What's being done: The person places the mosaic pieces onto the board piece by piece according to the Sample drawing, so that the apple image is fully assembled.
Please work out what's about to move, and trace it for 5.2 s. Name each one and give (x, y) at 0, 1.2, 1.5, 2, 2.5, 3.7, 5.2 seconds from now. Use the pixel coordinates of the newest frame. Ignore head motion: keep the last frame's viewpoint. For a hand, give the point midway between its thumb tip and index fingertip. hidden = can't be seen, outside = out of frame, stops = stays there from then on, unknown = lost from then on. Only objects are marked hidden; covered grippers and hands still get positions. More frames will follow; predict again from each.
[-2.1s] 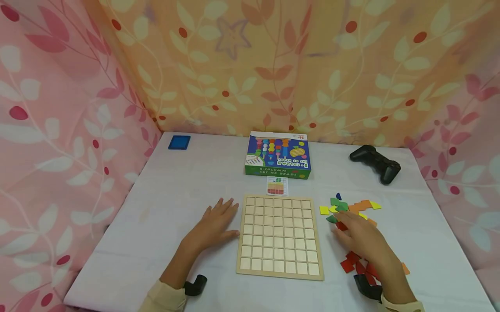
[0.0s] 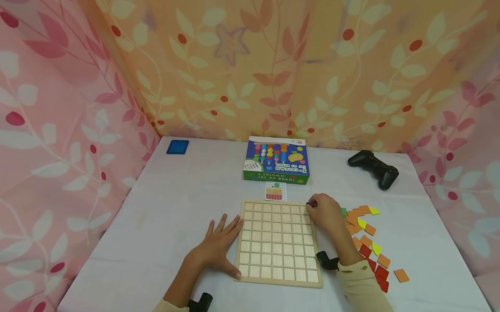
dark blue semicircle tile: (310, 204) (266, 215) stops
right hand: (309, 206) (264, 220) (264, 220) (266, 220) (265, 220) (327, 203) (340, 214)

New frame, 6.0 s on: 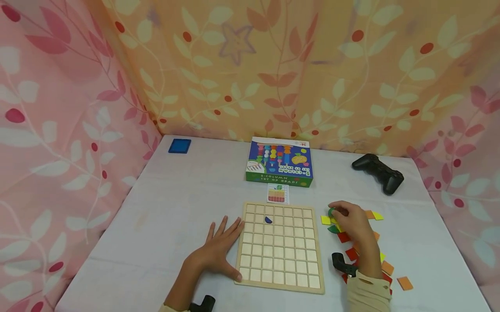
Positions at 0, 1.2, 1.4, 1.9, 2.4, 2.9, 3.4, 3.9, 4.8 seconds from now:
green quarter-circle tile: (331, 213) (283, 210) (281, 211) stops
green square tile: (336, 211) (336, 211) (336, 211) (336, 211) (336, 211) (335, 210) (336, 208) (327, 202) (290, 209)
right hand: (331, 210) (284, 207) (281, 209) (281, 210) (332, 205) (334, 213) (333, 212) (323, 202) (287, 210)

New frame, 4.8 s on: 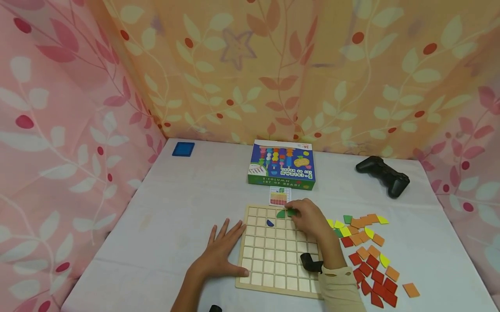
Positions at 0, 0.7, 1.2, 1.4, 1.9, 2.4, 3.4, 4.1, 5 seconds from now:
green square tile: (348, 219) (348, 219) (348, 219) (348, 219) (347, 216) (335, 211) (297, 215) (280, 225) (280, 224)
right hand: (288, 213) (290, 212) (356, 215) (354, 219) (348, 217) (338, 210) (293, 212) (279, 225) (330, 240)

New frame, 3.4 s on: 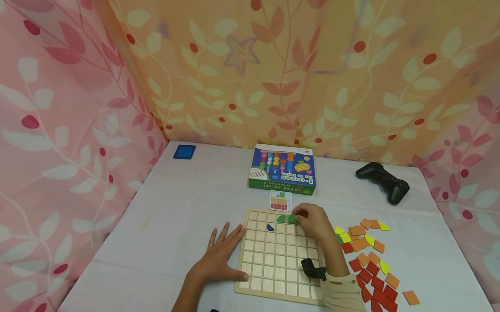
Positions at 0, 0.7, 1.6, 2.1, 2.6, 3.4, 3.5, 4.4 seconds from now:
green square tile: (298, 219) (280, 228) stops
green quarter-circle tile: (339, 238) (339, 238) (337, 241) (336, 241) (326, 250) (327, 248) (327, 247) (290, 230)
right hand: (294, 216) (279, 229) (330, 245) (335, 246) (324, 252) (323, 248) (323, 247) (289, 231)

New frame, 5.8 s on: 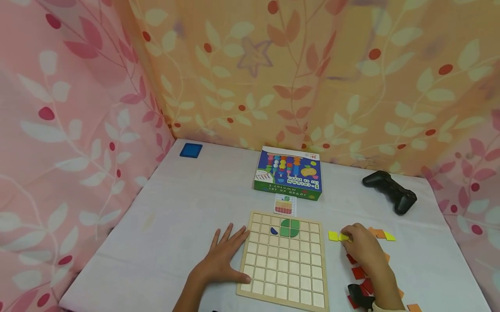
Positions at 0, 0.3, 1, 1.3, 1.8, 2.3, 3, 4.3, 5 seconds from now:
yellow square tile: (344, 237) (339, 238) (323, 233) (304, 229) (272, 228) (253, 238) stops
yellow square tile: (334, 236) (334, 236) (334, 236) (334, 236) (334, 236) (334, 236) (334, 236) (328, 234) (323, 227)
right hand: (342, 241) (337, 241) (321, 234) (305, 229) (272, 228) (252, 236) (262, 248) (326, 237) (321, 230)

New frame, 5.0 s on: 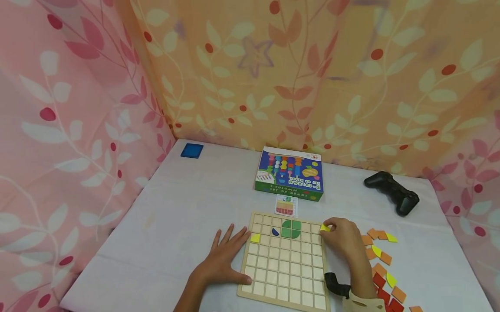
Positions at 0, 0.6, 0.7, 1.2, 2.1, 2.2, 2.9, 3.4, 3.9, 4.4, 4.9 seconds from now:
yellow square tile: (325, 228) (297, 231) (293, 232) (272, 235) (263, 240) stops
yellow square tile: (391, 237) (391, 237) (391, 237) (391, 237) (391, 237) (391, 237) (390, 239) (389, 240) (389, 238) (366, 233) (335, 230)
right hand: (323, 231) (293, 234) (290, 234) (269, 239) (261, 243) (262, 245) unknown

